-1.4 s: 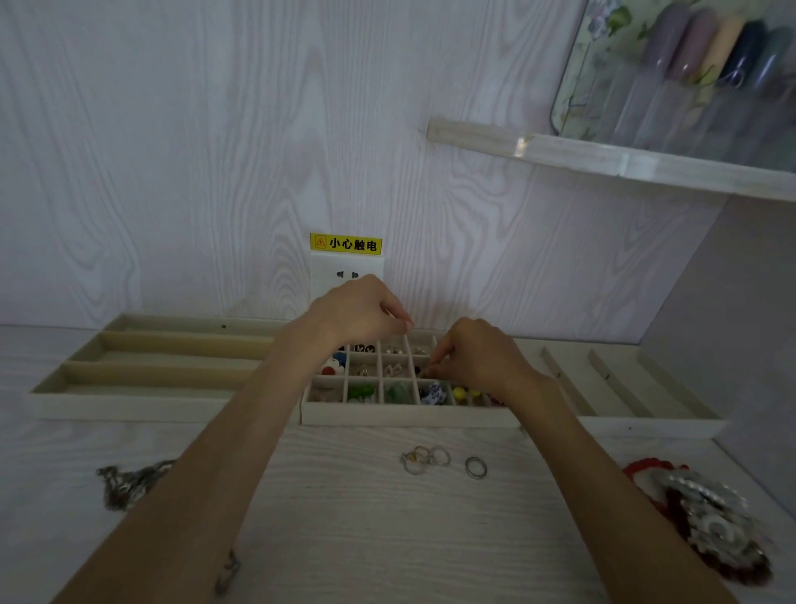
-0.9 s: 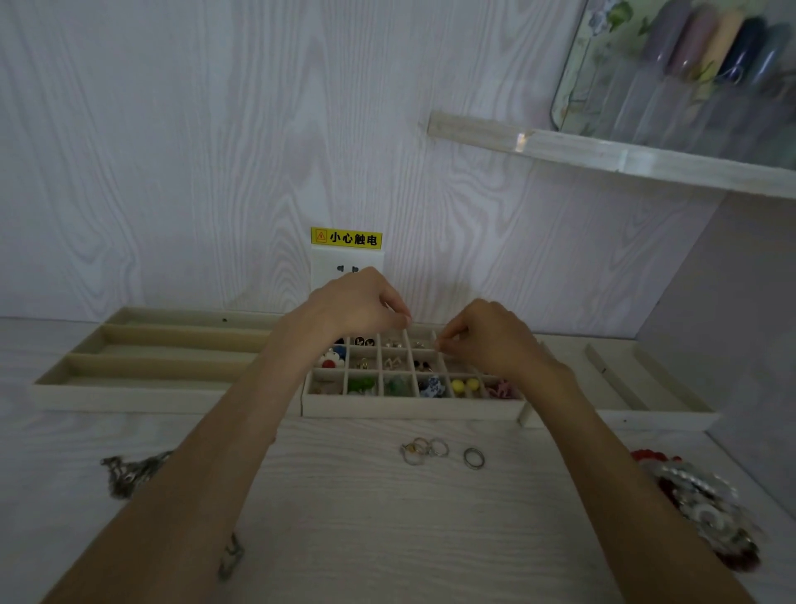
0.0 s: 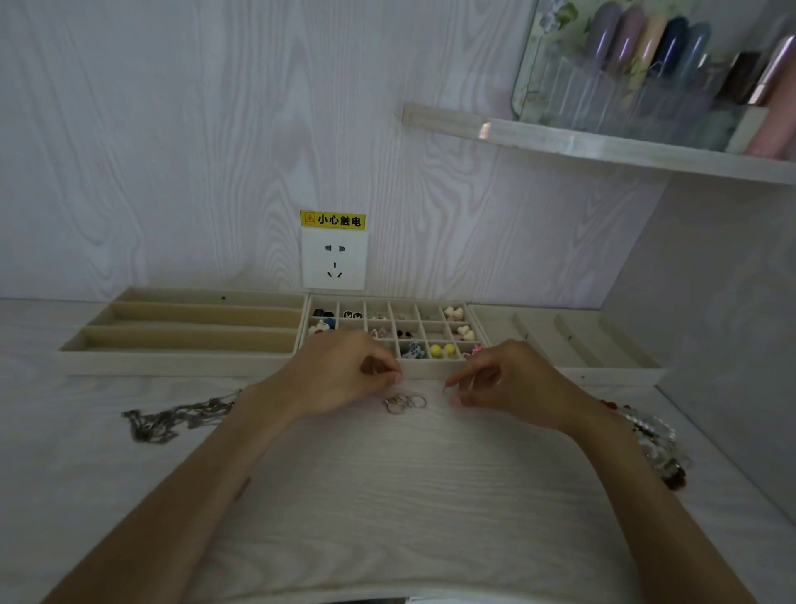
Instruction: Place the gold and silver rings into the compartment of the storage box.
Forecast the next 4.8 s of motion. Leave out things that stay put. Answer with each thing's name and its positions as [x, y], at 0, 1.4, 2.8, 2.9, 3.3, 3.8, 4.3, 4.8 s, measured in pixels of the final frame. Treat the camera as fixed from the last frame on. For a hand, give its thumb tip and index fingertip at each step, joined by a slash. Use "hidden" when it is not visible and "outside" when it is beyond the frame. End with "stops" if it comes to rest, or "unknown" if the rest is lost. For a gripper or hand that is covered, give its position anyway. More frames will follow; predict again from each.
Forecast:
dark silver ring: [453, 394] [448, 311] hidden hidden hidden hidden hidden hidden
thin silver ring: [403, 400] [403, 400] [426, 302] [434, 311] hidden hidden hidden hidden
silver ring: [418, 401] [418, 401] [460, 401] [461, 399] [463, 397] [462, 397] [459, 402] [475, 364]
left hand: [404, 374]/[405, 374] [399, 378]/[403, 378] [434, 306]/[433, 300] [439, 312]/[438, 307] [440, 334]/[435, 323] [442, 334]/[427, 318] [444, 311]/[439, 309] [425, 416]/[430, 404]
right hand: [450, 403]/[443, 388] [443, 314]/[443, 311] [459, 411]/[453, 401] [456, 408]/[452, 400] [459, 406]/[455, 399] [457, 405]/[454, 398] [464, 402]/[453, 398] [482, 375]/[471, 364]

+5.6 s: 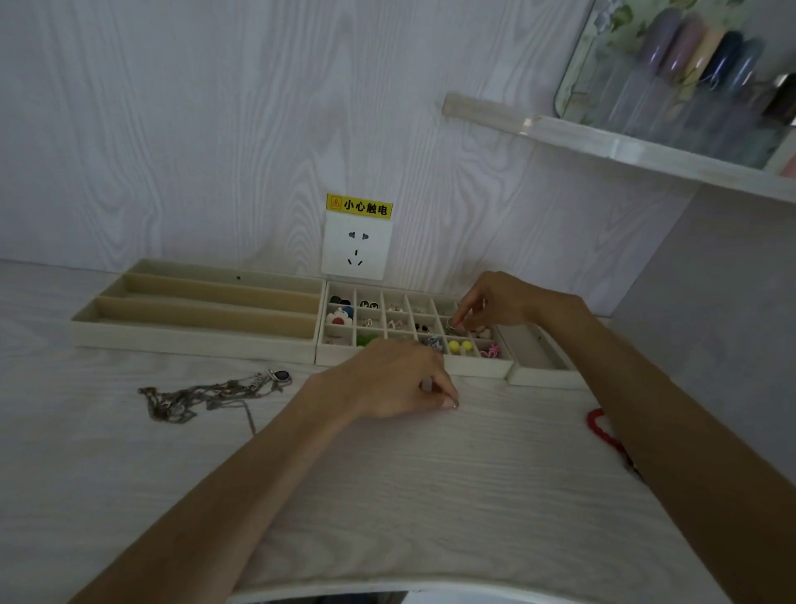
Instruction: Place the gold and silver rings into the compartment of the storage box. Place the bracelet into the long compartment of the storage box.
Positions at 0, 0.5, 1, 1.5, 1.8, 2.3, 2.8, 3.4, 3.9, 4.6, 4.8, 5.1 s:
left hand: [457, 400]/[464, 398] [457, 404]/[462, 399] [455, 402]/[459, 398] [448, 392]/[446, 390] [465, 312]/[459, 314] [472, 326]/[464, 324] [457, 332]/[455, 329] [442, 318]/[457, 328] [442, 295]/[459, 307] [427, 310]/[449, 320] [430, 306]/[451, 317] [493, 307]/[504, 314]
right hand: [457, 329]/[449, 325] [458, 332]/[450, 330] [456, 331]/[450, 327] [490, 383]/[481, 375] [483, 442]/[480, 430] [483, 449]/[481, 434] [512, 448]/[494, 416] [519, 450]/[494, 417] [517, 360]/[498, 348] [473, 314]/[448, 319] [478, 314]/[452, 319] [589, 354]/[568, 345]

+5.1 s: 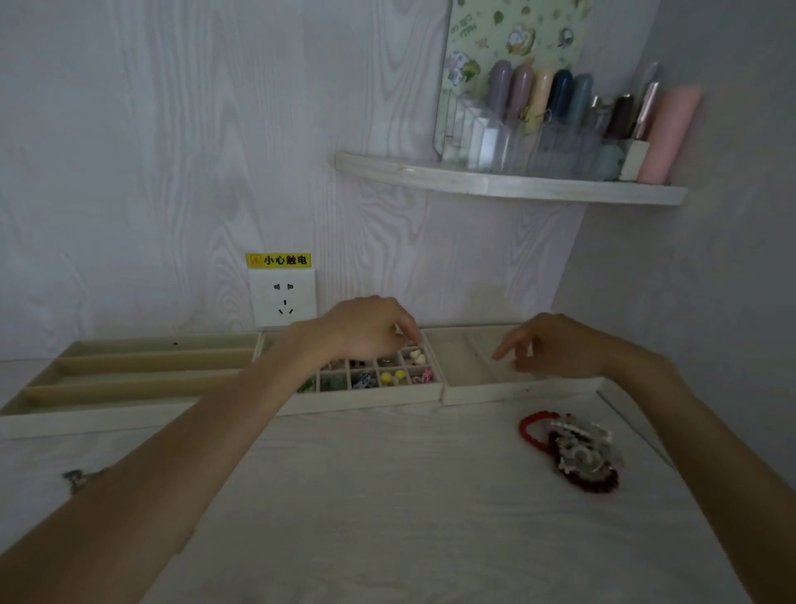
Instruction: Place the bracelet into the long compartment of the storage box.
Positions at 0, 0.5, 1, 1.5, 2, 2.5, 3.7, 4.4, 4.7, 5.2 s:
clear crystal bracelet: [588, 431] [588, 431] [572, 426] [550, 394] [501, 331] [466, 324] [460, 351] [457, 350] stops
left hand: [408, 337]/[424, 340] [546, 412]/[548, 413] [540, 423]/[546, 399] [524, 381]/[527, 380] [471, 328]/[473, 323] [448, 325]/[457, 327] [450, 339]/[456, 346] [445, 336]/[449, 344] [435, 342]/[436, 350] [457, 290]/[474, 285]
right hand: [507, 366]/[488, 359] [598, 420]/[574, 407] [578, 425]/[579, 425] [554, 370]/[550, 374] [520, 313]/[519, 318] [476, 312]/[478, 314] [484, 340]/[457, 337] [484, 345]/[460, 347] [479, 344]/[460, 347] [546, 323]/[529, 313]

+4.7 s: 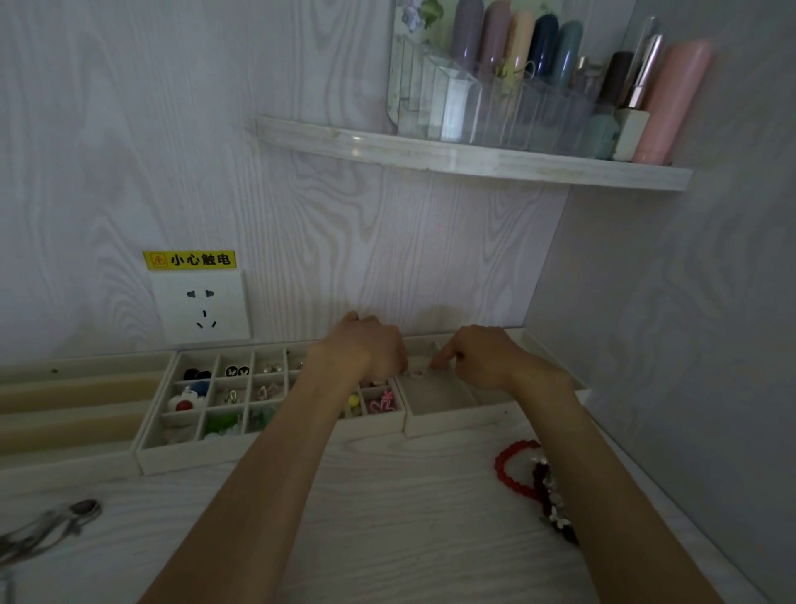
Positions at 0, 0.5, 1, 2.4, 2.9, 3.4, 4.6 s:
white pearl bracelet: [573, 471] [573, 471] [557, 462] [434, 332] [441, 383] [436, 394] [436, 396]
left hand: [398, 356]/[399, 363] [421, 297]/[442, 289] [532, 446]/[548, 441] [404, 332]/[406, 331] [416, 372]/[433, 370] [410, 377]/[425, 370] [426, 377]/[425, 381]
right hand: [449, 357]/[427, 361] [530, 336]/[508, 323] [570, 482]/[553, 454] [464, 323]/[457, 310] [457, 377]/[455, 361] [446, 394]/[442, 383] [495, 373]/[450, 383]

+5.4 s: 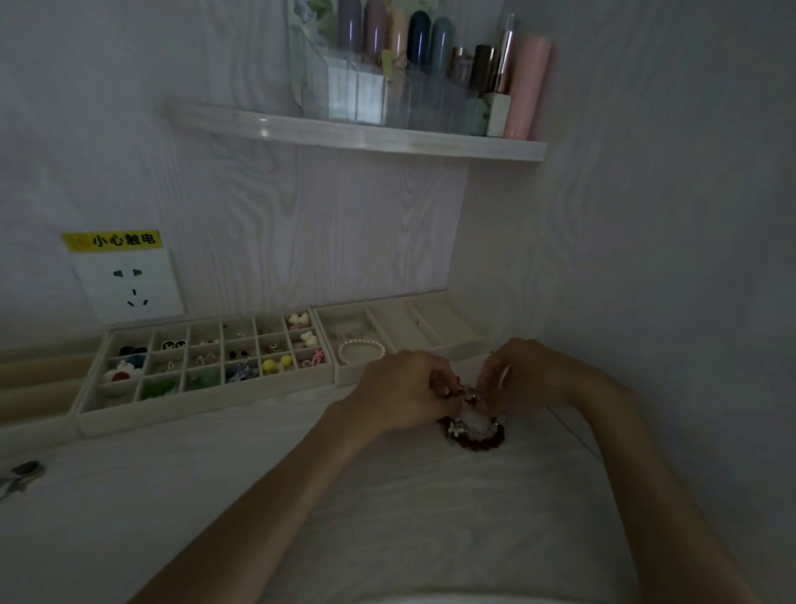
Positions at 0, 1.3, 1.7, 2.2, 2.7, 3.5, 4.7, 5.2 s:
pale pink bead bracelet: [471, 406] [402, 306] [395, 312] [399, 318] stops
silver charm bangle: [464, 425] [464, 425] [464, 425] [464, 425] [464, 425] [464, 425] [456, 401] [448, 382]
left hand: [468, 403]/[461, 389] [393, 297]/[389, 298] [374, 296]/[375, 284] [373, 313]/[393, 315] [367, 327]/[363, 314] [374, 306]/[372, 301] [455, 400]/[446, 390] [442, 383]/[459, 377]
right hand: [475, 406]/[478, 399] [414, 295]/[406, 289] [402, 301]/[397, 295] [413, 323]/[404, 313] [411, 289]/[400, 285] [429, 305]/[406, 309] [468, 411]/[453, 375] [449, 369]/[452, 363]

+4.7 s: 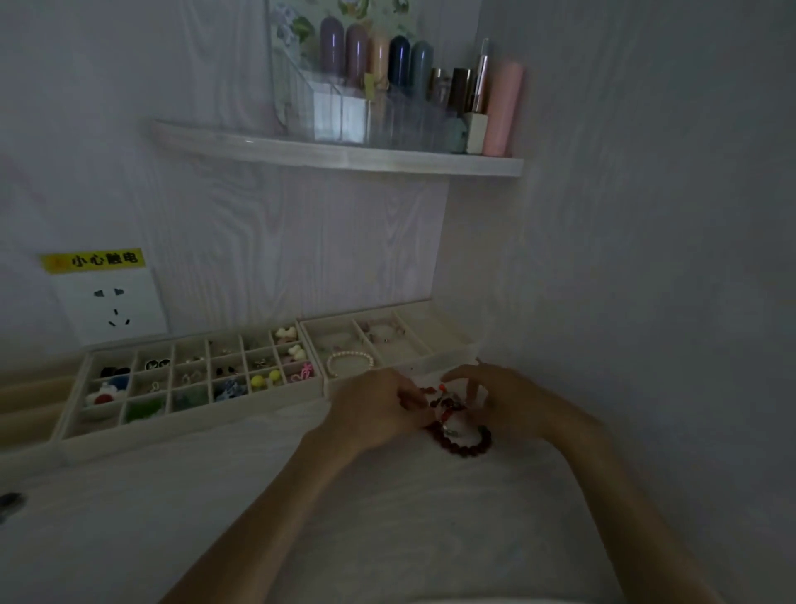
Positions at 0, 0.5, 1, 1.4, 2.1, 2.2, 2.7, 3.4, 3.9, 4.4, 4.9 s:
silver charm bangle: [444, 408] [436, 391] [395, 318] [402, 344] [402, 349] stops
dark red bead bracelet: [459, 430] [459, 430] [459, 430] [459, 430] [459, 430] [459, 430] [459, 430] [450, 431] [438, 366] [425, 302] [423, 317]
left hand: [444, 409]/[435, 399] [431, 393]/[447, 386] [383, 316]/[382, 307] [390, 337]/[391, 328] [384, 331]/[392, 338] [389, 338]/[394, 349] [385, 337]/[387, 346] [429, 404]/[418, 399] [424, 361]/[425, 358] [411, 298]/[407, 293] [395, 304]/[414, 295]
right hand: [457, 418]/[441, 383] [438, 379]/[441, 373] [412, 305]/[407, 301] [416, 331]/[416, 328] [411, 338]/[406, 332] [411, 342]/[406, 338] [407, 340]/[402, 338] [451, 428]/[462, 422] [456, 340]/[452, 333] [441, 278]/[428, 279] [438, 311]/[430, 304]

